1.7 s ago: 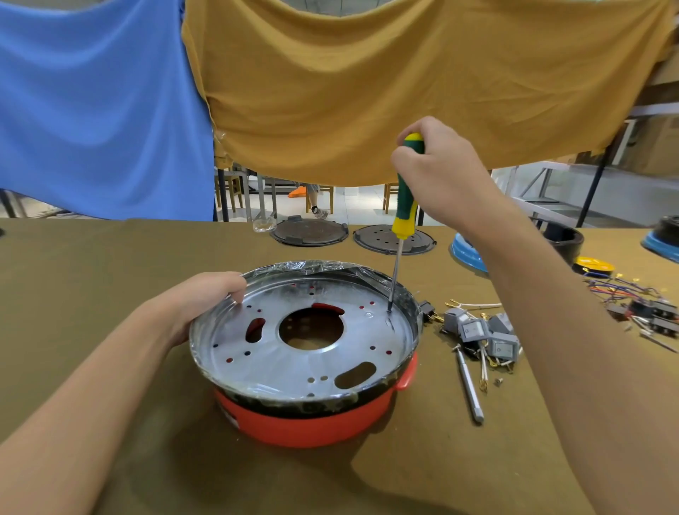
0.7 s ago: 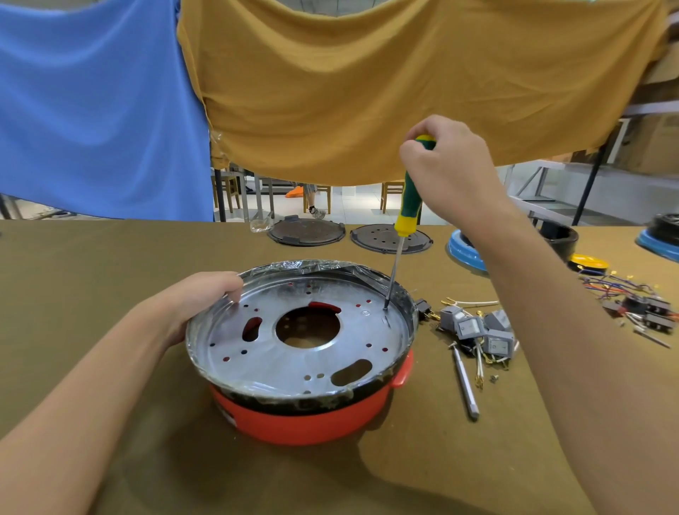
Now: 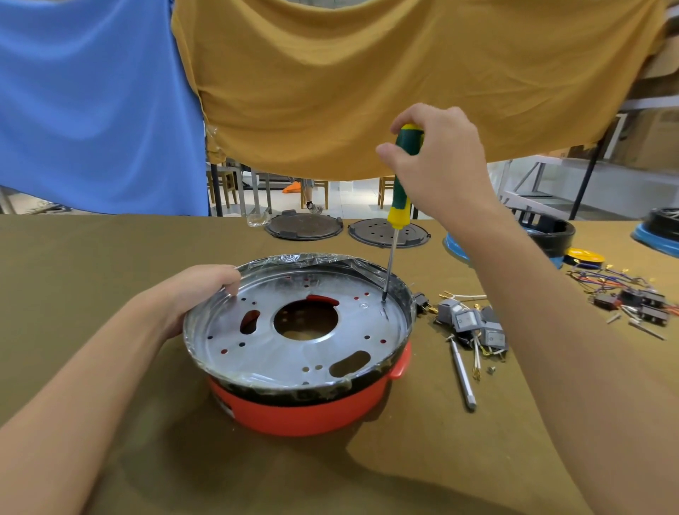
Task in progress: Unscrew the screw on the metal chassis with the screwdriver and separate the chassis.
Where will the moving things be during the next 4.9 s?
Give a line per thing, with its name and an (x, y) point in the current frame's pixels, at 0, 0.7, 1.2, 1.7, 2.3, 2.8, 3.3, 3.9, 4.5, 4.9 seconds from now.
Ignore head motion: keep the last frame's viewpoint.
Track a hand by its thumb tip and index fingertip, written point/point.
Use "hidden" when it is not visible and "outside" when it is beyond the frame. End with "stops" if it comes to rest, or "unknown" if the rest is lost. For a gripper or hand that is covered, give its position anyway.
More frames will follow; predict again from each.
right hand: (384, 135)/(394, 120) (396, 128)/(390, 138) (379, 126)/(384, 128) (398, 132)/(391, 117) (408, 125)/(391, 126) (377, 129)/(382, 129) (383, 125)/(385, 130) (409, 128)/(395, 121) (388, 125)/(383, 132) (392, 121)/(386, 132)

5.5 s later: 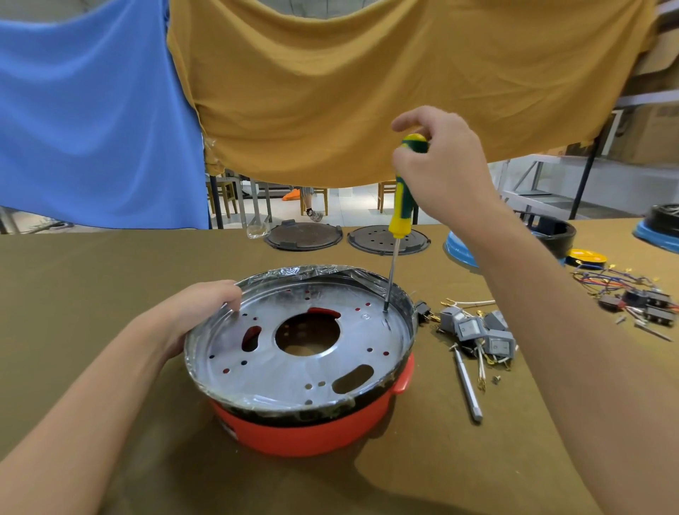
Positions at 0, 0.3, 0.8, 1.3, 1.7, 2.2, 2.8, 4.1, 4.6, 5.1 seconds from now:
green and yellow screwdriver: (401, 220) (396, 222) (398, 219) (401, 219) (401, 217) (404, 217) (409, 221) (401, 218) (410, 206) (435, 188)
small screw: (386, 310) (384, 311) (384, 310) (388, 310) (390, 310) (391, 310) (390, 312) (391, 306) (382, 294) hidden
left hand: (235, 314)/(237, 307) (236, 314)/(239, 305) (235, 312)/(240, 305) (246, 273)/(251, 266) (371, 300)/(375, 293) (387, 310)/(382, 309) (376, 319)/(384, 309) (389, 306)/(377, 309) (383, 294)/(375, 298) (348, 255)/(349, 268)
right hand: (399, 144)/(390, 125) (374, 141)/(376, 135) (397, 141)/(384, 130) (387, 142)/(378, 141) (382, 143)/(374, 140) (378, 141)/(372, 140) (400, 144)/(385, 137) (395, 148)/(374, 130) (394, 135)/(397, 102) (459, 124)/(456, 120)

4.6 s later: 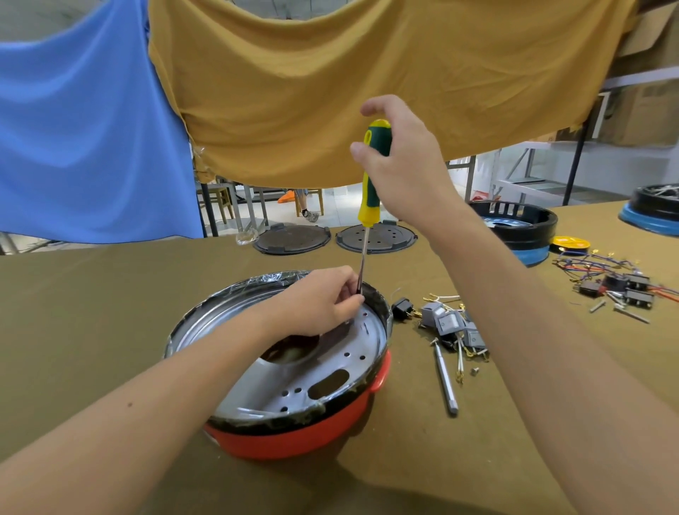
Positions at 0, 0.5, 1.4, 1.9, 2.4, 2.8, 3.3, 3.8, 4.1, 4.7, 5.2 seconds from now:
green and yellow screwdriver: (370, 209) (397, 189) (372, 271) (450, 322) (397, 281) (427, 355) (424, 390) stops
round metal chassis plate: (281, 350) (281, 350) (281, 350) (281, 347) (290, 345) (293, 321) (288, 301) (261, 255) (240, 263) (199, 322) (212, 330)
red plastic housing ring: (292, 425) (292, 425) (292, 425) (292, 425) (292, 425) (292, 425) (292, 425) (293, 352) (338, 303) (383, 291) (353, 313)
small screw: (359, 294) hidden hidden (406, 329) (413, 337) hidden hidden hidden hidden hidden hidden
left hand: (363, 294)/(354, 298) (321, 258)/(323, 271) (268, 261)/(273, 278) (232, 302)/(220, 290) (207, 313)/(217, 310) (196, 309)/(215, 300) (208, 302)/(215, 292) (192, 300)/(189, 291) (168, 296)/(171, 282) (105, 326)/(114, 312) (146, 340)/(144, 314)
right hand: (356, 139)/(358, 106) (421, 124)/(418, 121) (323, 241)/(324, 247) (412, 318)/(402, 319) (360, 247)/(358, 238) (415, 296)/(401, 290) (372, 305)/(377, 330) (393, 309)/(372, 297) (420, 286)/(409, 283) (457, 274)/(458, 259) (430, 267)/(430, 262)

